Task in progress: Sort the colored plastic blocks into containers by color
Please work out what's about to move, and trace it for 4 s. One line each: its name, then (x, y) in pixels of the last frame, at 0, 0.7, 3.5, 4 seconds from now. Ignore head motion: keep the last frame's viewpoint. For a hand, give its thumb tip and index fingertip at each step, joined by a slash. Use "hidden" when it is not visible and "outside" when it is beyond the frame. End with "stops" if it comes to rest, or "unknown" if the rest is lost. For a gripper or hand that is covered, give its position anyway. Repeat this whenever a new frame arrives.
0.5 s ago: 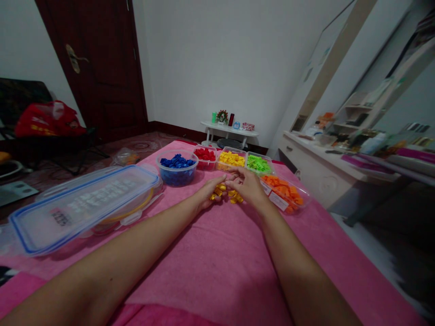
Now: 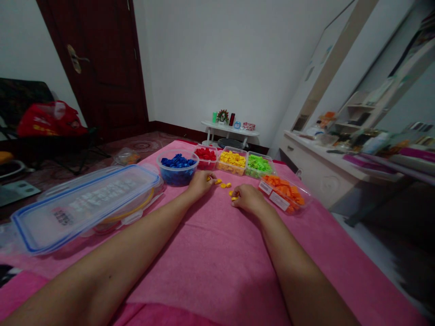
handful of yellow plastic blocks: (230, 190) (230, 190) (238, 195) (238, 195)
left hand: (216, 180)/(217, 180) (221, 181)/(223, 180) (248, 160)/(246, 161) (224, 178)/(232, 175)
right hand: (235, 203)/(233, 198) (233, 190)/(233, 190) (245, 187)/(242, 190) (244, 187)/(242, 189)

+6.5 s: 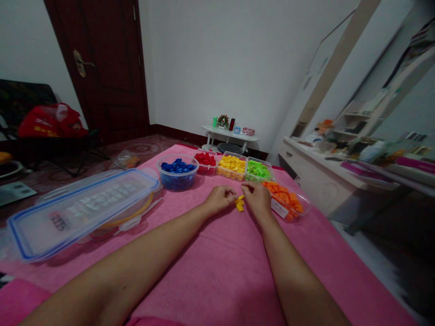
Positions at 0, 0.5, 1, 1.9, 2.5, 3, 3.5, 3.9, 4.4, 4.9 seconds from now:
handful of yellow plastic blocks: (240, 203) (240, 204) (228, 189) (219, 192) (222, 193) (223, 194) (219, 192) (221, 193) hidden hidden
left hand: (238, 198)/(238, 198) (242, 210)/(240, 206) (228, 183)/(226, 193) (222, 180)/(228, 185) (229, 183)/(231, 188) (229, 183)/(232, 189) (223, 177)/(229, 187) (227, 184)/(228, 188) (245, 174)/(244, 173) unknown
right hand: (244, 187)/(240, 185) (245, 187)/(241, 185) (242, 199)/(238, 198) (233, 197)/(230, 193) (241, 199)/(237, 197) (241, 197)/(238, 194) (227, 187)/(223, 178) (237, 199)/(234, 197) stops

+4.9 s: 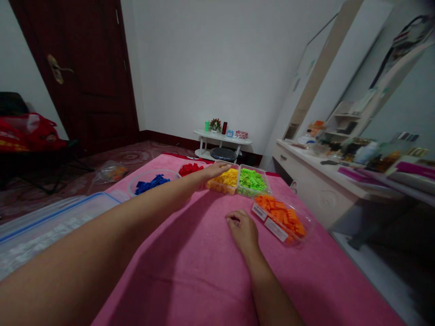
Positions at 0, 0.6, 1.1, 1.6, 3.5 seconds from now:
blue-rimmed rectangular lid with writing: (51, 228) (51, 228) (51, 228) (61, 242) (218, 239)

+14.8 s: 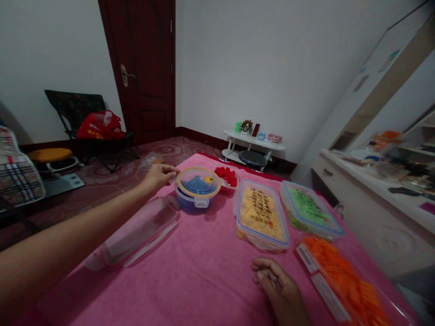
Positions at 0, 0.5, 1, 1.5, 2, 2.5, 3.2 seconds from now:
round yellow-rimmed lid: (198, 181) (198, 184) (195, 181) (196, 182) (193, 181) (183, 173) (183, 173)
left hand: (182, 175)/(181, 173) (187, 184)/(180, 184) (185, 178)/(179, 181) (207, 195)/(211, 177) (189, 200)/(207, 186) (152, 228)/(144, 222) (144, 252)/(143, 245)

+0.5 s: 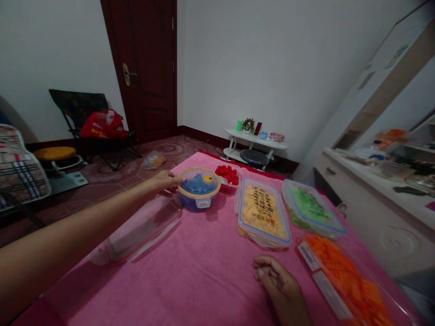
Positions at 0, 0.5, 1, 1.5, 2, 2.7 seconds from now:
round yellow-rimmed lid: (199, 182) (197, 179) (197, 179) (195, 179) (185, 171) (185, 171)
left hand: (188, 182)/(181, 182) (186, 176)/(180, 179) (209, 192)/(212, 175) (190, 198)/(209, 184) (154, 225)/(146, 218) (147, 248)/(145, 242)

